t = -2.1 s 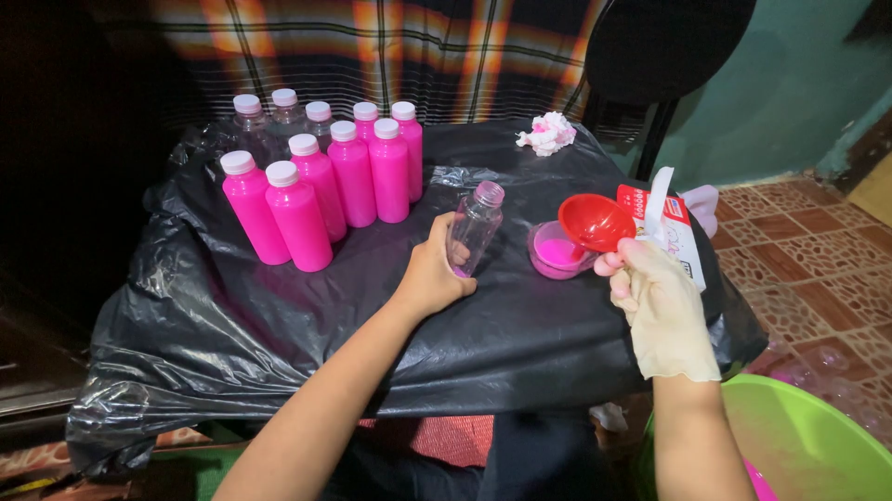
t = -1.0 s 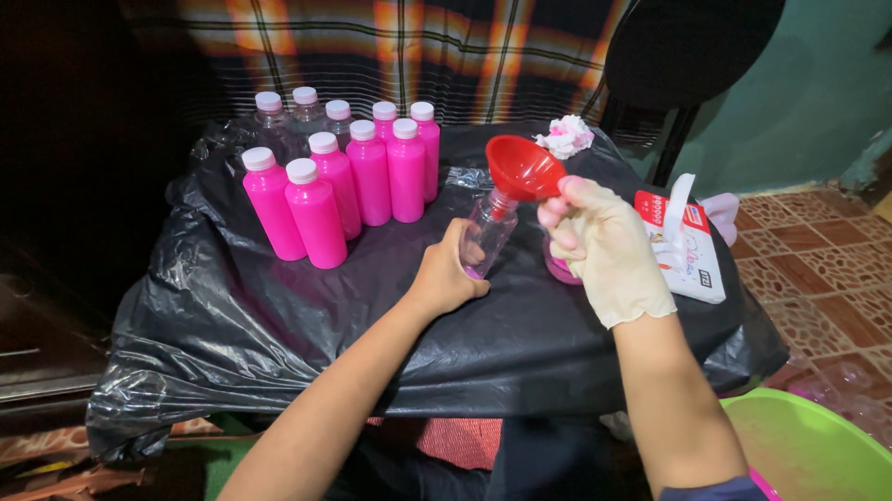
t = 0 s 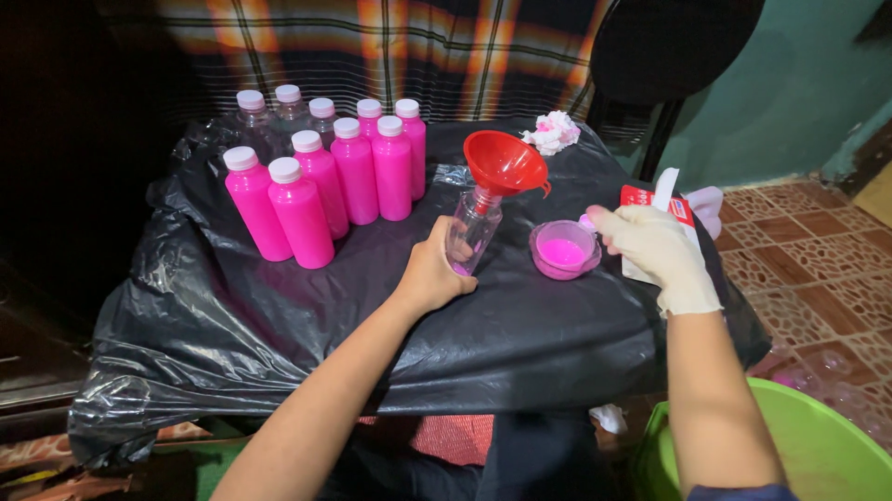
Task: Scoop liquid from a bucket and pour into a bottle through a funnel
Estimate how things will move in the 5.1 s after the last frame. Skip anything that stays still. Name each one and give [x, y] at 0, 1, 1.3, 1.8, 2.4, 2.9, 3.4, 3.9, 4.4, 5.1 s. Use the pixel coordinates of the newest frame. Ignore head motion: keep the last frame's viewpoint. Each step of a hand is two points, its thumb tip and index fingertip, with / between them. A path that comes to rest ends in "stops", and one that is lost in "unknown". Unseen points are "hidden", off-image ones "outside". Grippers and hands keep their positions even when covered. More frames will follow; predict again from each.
translucent pink measuring cup: [563, 246] [579, 221] [589, 198] [522, 97] [497, 108] stops
right hand: [585, 214]/[600, 241] [605, 194]/[612, 221] [623, 171]/[627, 203] [578, 58]/[579, 106] [554, 68]/[553, 121] stops

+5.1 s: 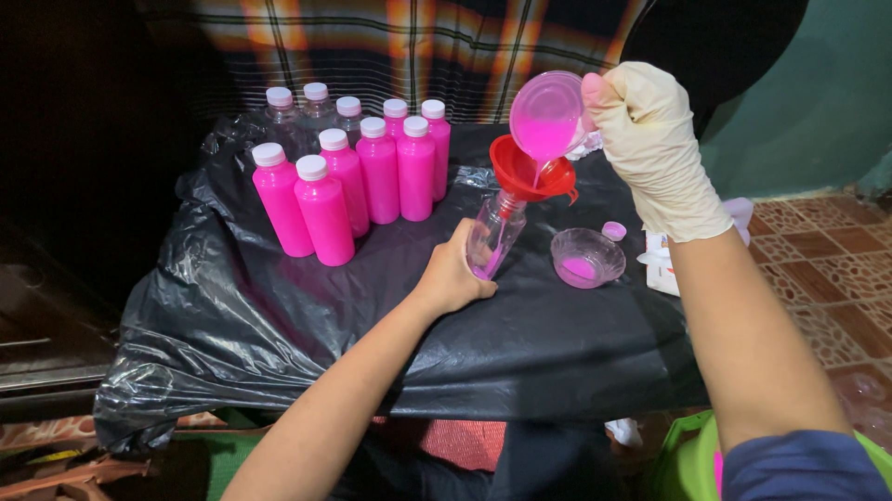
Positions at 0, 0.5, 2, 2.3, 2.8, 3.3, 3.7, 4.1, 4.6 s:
translucent pink measuring cup: [549, 117] [546, 117] [541, 116] [541, 116] [535, 116] [524, 119] [521, 117] stops
right hand: [588, 76]/[590, 127] [584, 76]/[589, 127] [578, 77]/[585, 126] [578, 78]/[588, 125] [573, 77]/[595, 125] [558, 84]/[590, 126] [557, 83]/[585, 126] [549, 84]/[583, 125] [549, 82]/[578, 120]

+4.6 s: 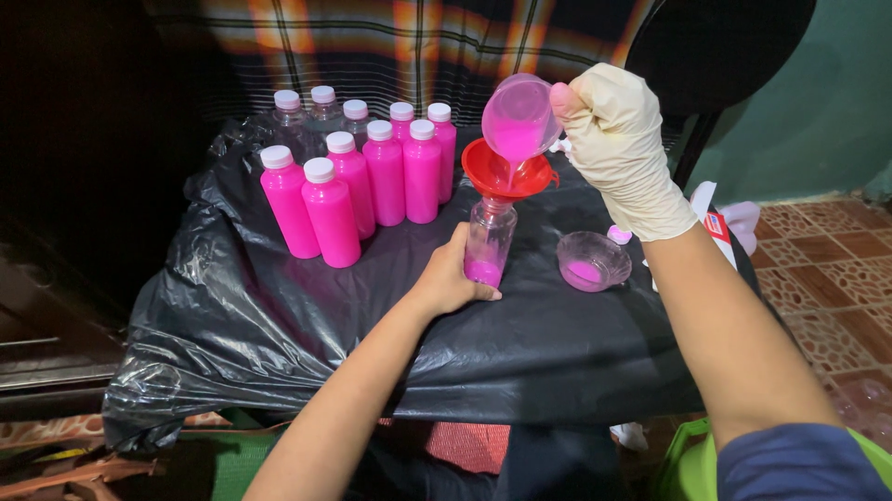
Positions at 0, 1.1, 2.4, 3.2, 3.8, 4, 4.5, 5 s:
translucent pink measuring cup: [521, 117] [525, 118] [511, 85] [513, 96] [514, 98] [516, 94] [513, 99] [512, 101]
left hand: [500, 299]/[482, 241] [500, 299]/[482, 240] [504, 297]/[486, 240] [500, 287]/[500, 208] [491, 284]/[500, 223] stops
right hand: [555, 87]/[583, 123] [561, 86]/[582, 123] [530, 37]/[542, 75] [534, 51]/[545, 85] [535, 58]/[545, 87] [536, 57]/[547, 79] [533, 58]/[542, 86] [531, 62]/[542, 90]

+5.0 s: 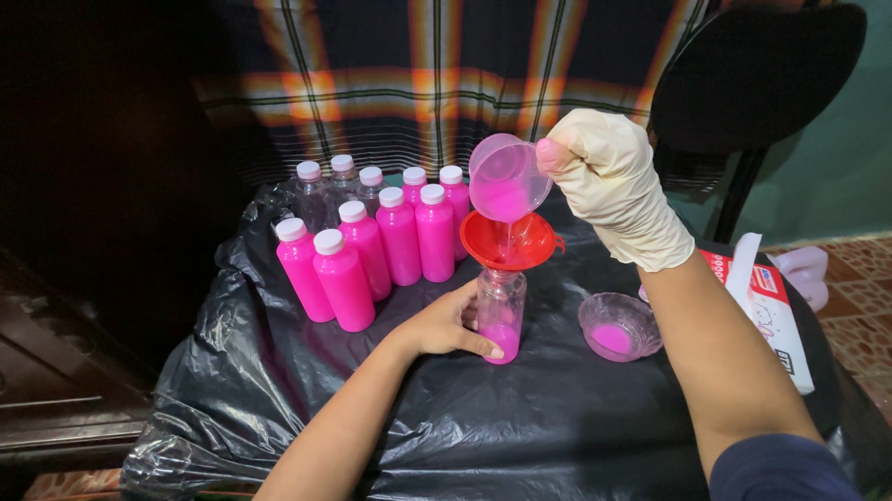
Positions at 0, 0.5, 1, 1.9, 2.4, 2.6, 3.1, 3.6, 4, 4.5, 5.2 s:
right hand: [526, 138]/[541, 164] [527, 137]/[542, 166] [530, 137]/[545, 161] [535, 141]/[549, 165] [527, 151]/[551, 174] [529, 151]/[556, 181] [532, 153]/[559, 181] [524, 169]/[565, 191] [537, 160]/[577, 183] [545, 167]/[572, 179] [547, 184]/[563, 175]

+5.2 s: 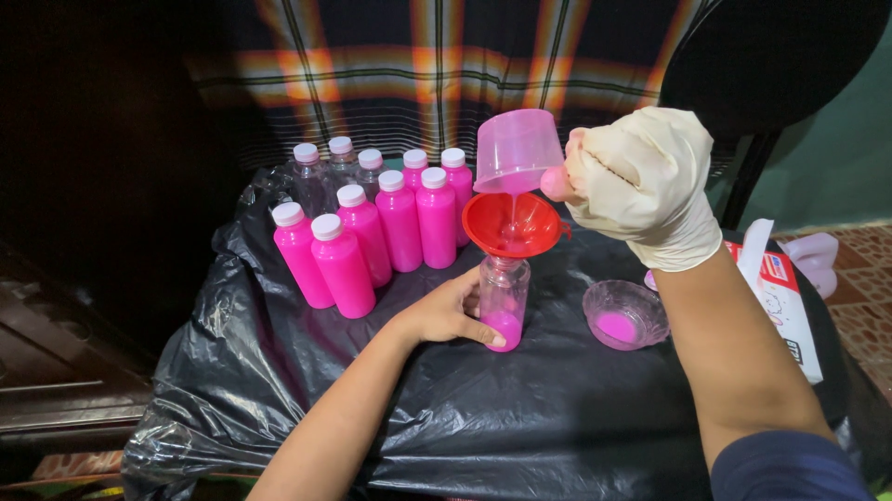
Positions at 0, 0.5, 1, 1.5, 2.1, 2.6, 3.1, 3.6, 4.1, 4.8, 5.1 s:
translucent pink measuring cup: [519, 152] [528, 136] [530, 135] [532, 139] [531, 141] [533, 140] [533, 144] [534, 145] [538, 140] stops
right hand: [555, 167]/[571, 157] [567, 176]/[576, 141] [569, 184]/[575, 145] [571, 191]/[578, 150] [564, 198]/[578, 147] [565, 198]/[581, 153] [566, 186]/[587, 148] [570, 186]/[587, 148] [571, 193]/[588, 148] [566, 175]/[591, 144] [566, 167]/[588, 141]

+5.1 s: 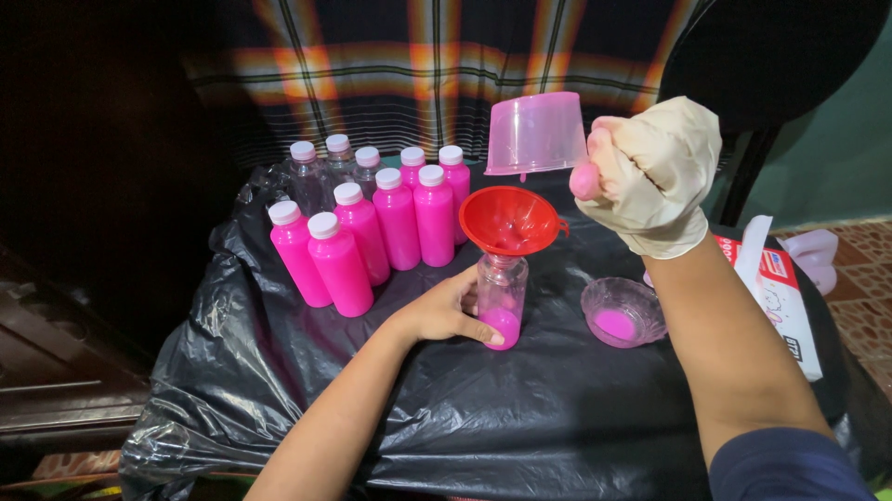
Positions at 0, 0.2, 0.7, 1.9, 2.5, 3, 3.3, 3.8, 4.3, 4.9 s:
translucent pink measuring cup: [535, 134] [533, 140] [519, 144] [521, 137] [517, 131] [516, 128] [515, 126] [521, 131] [529, 112] [527, 103]
right hand: [564, 164]/[586, 137] [563, 163]/[585, 139] [558, 166]/[566, 135] [529, 157]/[605, 186] [538, 151]/[569, 167] [545, 159]/[559, 135] [550, 157]/[558, 133] [572, 154]/[567, 131] [587, 132]/[566, 116] [555, 141]/[562, 145]

